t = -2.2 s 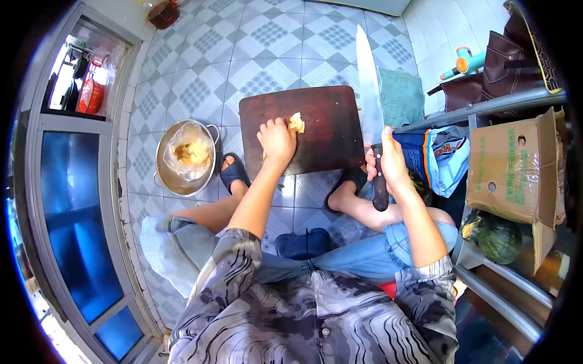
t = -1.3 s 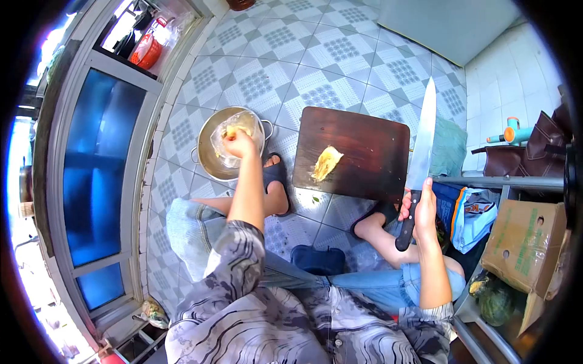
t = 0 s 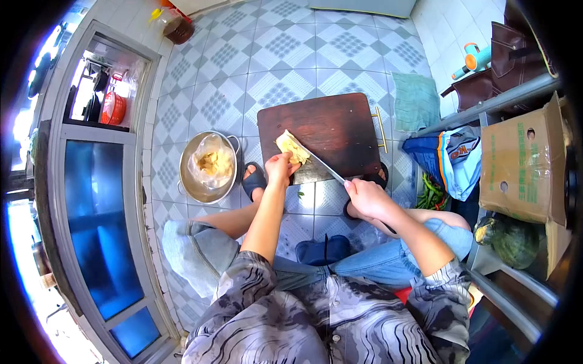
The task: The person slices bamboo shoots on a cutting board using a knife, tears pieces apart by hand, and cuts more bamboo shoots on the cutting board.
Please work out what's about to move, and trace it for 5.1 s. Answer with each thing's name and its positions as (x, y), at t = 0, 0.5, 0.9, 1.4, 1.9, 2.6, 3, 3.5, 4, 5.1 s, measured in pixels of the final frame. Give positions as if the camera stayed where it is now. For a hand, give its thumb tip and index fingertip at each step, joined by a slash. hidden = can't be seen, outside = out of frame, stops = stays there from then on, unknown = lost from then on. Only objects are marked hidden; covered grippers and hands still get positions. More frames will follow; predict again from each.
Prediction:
large kitchen knife with black handle: (333, 174) (334, 171) (331, 170) (341, 140) (309, 139) (312, 138) (313, 138) (296, 129) (306, 132) (308, 129)
short chunk of bamboo shoot: (292, 148) (293, 149) (290, 150) (309, 142) (313, 133) (313, 132) (314, 132) (314, 131) (317, 131) (322, 129)
left hand: (290, 152)/(289, 154) (288, 156)/(290, 154) (289, 154)/(288, 155) (301, 137)/(295, 132) (314, 151)/(312, 137) (312, 146)/(309, 134) stops
right hand: (347, 182)/(353, 194) (349, 183)/(359, 191) (348, 182)/(358, 189) (355, 155)/(364, 165) (327, 153)/(338, 151) (330, 152)/(341, 151) (330, 153)/(341, 152) (313, 144)/(323, 141) (322, 148)/(331, 145) (325, 144)/(333, 141)

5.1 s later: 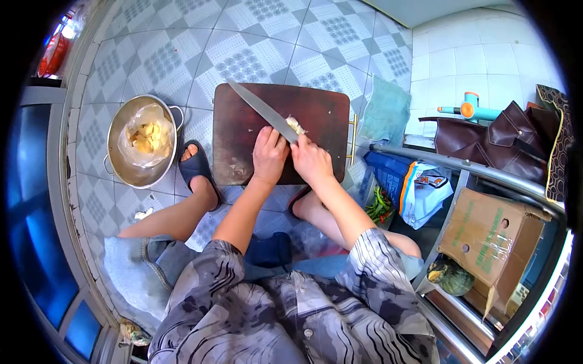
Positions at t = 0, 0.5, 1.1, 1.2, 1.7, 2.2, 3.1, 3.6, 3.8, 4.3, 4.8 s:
large kitchen knife with black handle: (278, 123) (277, 117) (283, 120) (301, 138) (290, 126) (273, 112) (333, 129) (327, 124) (329, 126) (332, 144) (332, 144)
short chunk of bamboo shoot: (293, 126) (291, 121) (296, 124) (297, 127) (297, 125) (290, 133) (277, 148) (277, 148) (277, 148) (275, 146) (288, 122)
small bamboo shoot slice: hidden hidden hidden hidden hidden (292, 113) (298, 115) (282, 108) (165, 128) hidden hidden
left hand: (284, 144)/(285, 133) (285, 142)/(285, 130) (286, 140)/(286, 129) (286, 142)/(286, 130) (286, 142)/(287, 130) (286, 144)/(288, 132) (298, 121)/(300, 115) (285, 114)/(285, 112) (181, 115)/(180, 113) (237, 132)/(232, 127) (288, 122)/(291, 116)
right hand: (294, 146)/(304, 145) (296, 140)/(304, 141) (298, 141)/(308, 141) (315, 162)/(324, 161) (307, 149)/(315, 149) (290, 132)/(299, 131) (333, 157)/(347, 154) (324, 160)/(335, 150) (318, 154)/(327, 149) (281, 150)/(288, 156) (302, 123)/(303, 117)

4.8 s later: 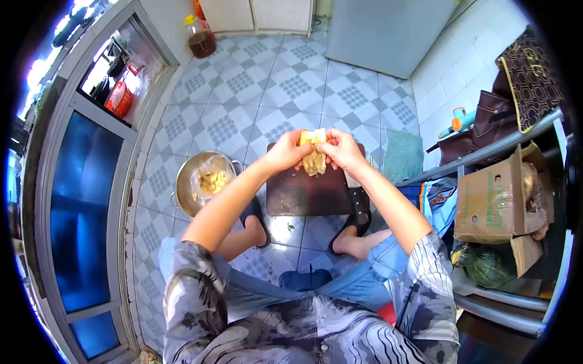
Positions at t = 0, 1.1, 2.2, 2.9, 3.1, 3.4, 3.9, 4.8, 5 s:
large kitchen knife with black handle: (354, 185) (354, 185) (354, 185) (354, 185) (354, 185) (354, 185) (354, 185) (353, 174) (351, 172)
short chunk of bamboo shoot: (313, 152) (322, 117) (328, 137) (351, 152) (362, 151) (373, 146) (348, 149) (283, 170) (282, 166)
left hand: (311, 146)/(314, 145) (285, 90)/(288, 92) (326, 118)/(332, 122) (308, 120)/(308, 122) (300, 131)/(301, 138) (301, 135)/(299, 138) (343, 155)/(341, 151) (288, 156)/(278, 153) (285, 148)/(278, 149)
right hand: (319, 146)/(319, 144) (356, 120)/(352, 125) (344, 136)/(333, 134) (368, 153)/(363, 144) (376, 150)/(371, 141) (380, 149)/(376, 138) (358, 152)/(355, 139) (362, 192)/(369, 189) (361, 196)/(367, 192)

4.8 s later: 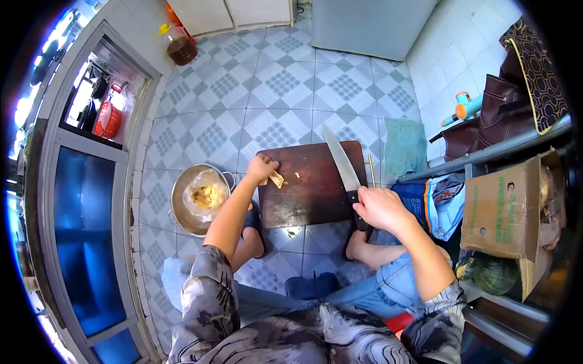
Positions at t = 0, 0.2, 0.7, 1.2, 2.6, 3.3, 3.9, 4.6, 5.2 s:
large kitchen knife with black handle: (349, 178) (345, 174) (333, 173) stops
short chunk of bamboo shoot: (275, 177) (274, 173) (266, 169) (201, 198) hidden hidden hidden hidden hidden
clear plastic bag of bamboo shoots: (206, 195) (206, 195) (206, 195) (206, 195) (203, 193) (200, 195) (202, 202) (208, 211) (201, 210)
left hand: (278, 164)/(268, 161) (273, 156)/(267, 157) (278, 169)/(274, 163) (203, 184)/(201, 188) (202, 198)/(203, 193) (198, 190)/(197, 188) (197, 212)/(192, 204) (196, 216)/(200, 202) (179, 224)/(177, 210)
right hand: (357, 206)/(365, 200) (357, 208)/(364, 202) (352, 217)/(358, 212) (352, 221)/(357, 214) (209, 192)/(214, 183) (195, 184)/(196, 186) (206, 185)/(208, 186) (220, 190)/(218, 189) (221, 190)/(220, 184)

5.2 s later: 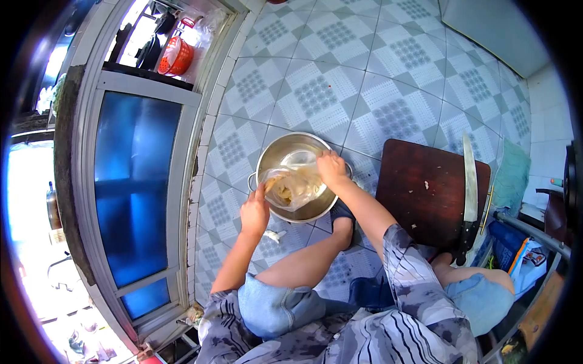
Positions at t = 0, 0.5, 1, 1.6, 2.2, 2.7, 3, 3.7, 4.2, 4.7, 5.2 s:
clear plastic bag of bamboo shoots: (292, 186) (301, 186) (308, 184) (305, 182) (301, 194) (299, 195) (298, 209) (300, 202) (301, 197) (301, 193) (297, 190)
long curved bamboo shoot: hidden (281, 181) (297, 170) (282, 181) (282, 189) (282, 187) (279, 181) (449, 193) (438, 188) (431, 188) (431, 188)
left hand: (262, 203)/(263, 184) (270, 206)/(268, 191) (298, 190)/(298, 191) (269, 218)/(267, 203) (280, 226)/(271, 212) (284, 223)/(280, 214) (269, 219)/(258, 202) (416, 210)/(416, 198) (286, 209)/(282, 204) (310, 209)/(293, 195) (309, 195)/(299, 196)
right hand: (323, 167)/(323, 158) (309, 169)/(310, 166) (319, 174)/(319, 172) (331, 171)/(335, 170) (332, 188)/(333, 187) (314, 189)/(316, 172) (302, 190)/(306, 180) (453, 200)/(459, 198) (449, 197)/(452, 194) (327, 202)/(327, 186) (324, 198)/(324, 190)

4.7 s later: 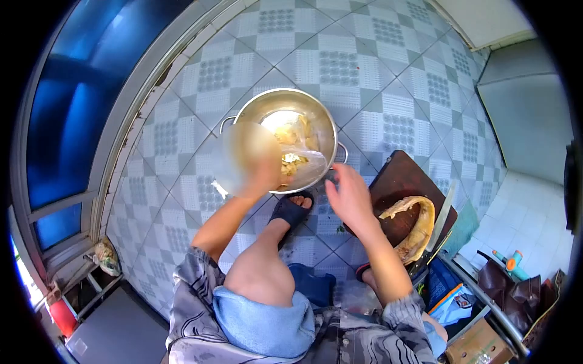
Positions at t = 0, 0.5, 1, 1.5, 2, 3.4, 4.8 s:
clear plastic bag of bamboo shoots: (293, 159) (289, 154) (293, 154) (285, 150) (290, 144) (292, 150) outside
left hand: (288, 178)/(274, 155) (293, 162)/(276, 158) (284, 160)/(279, 153) (261, 150)/(253, 135) (255, 150)/(261, 128) (255, 162)/(260, 127) (417, 332)/(441, 313)
right hand: (330, 183)/(337, 167) (309, 173)/(311, 165) (320, 148)/(315, 147) (313, 168)/(306, 157) (329, 163)/(329, 123) (324, 170)/(338, 128) unknown

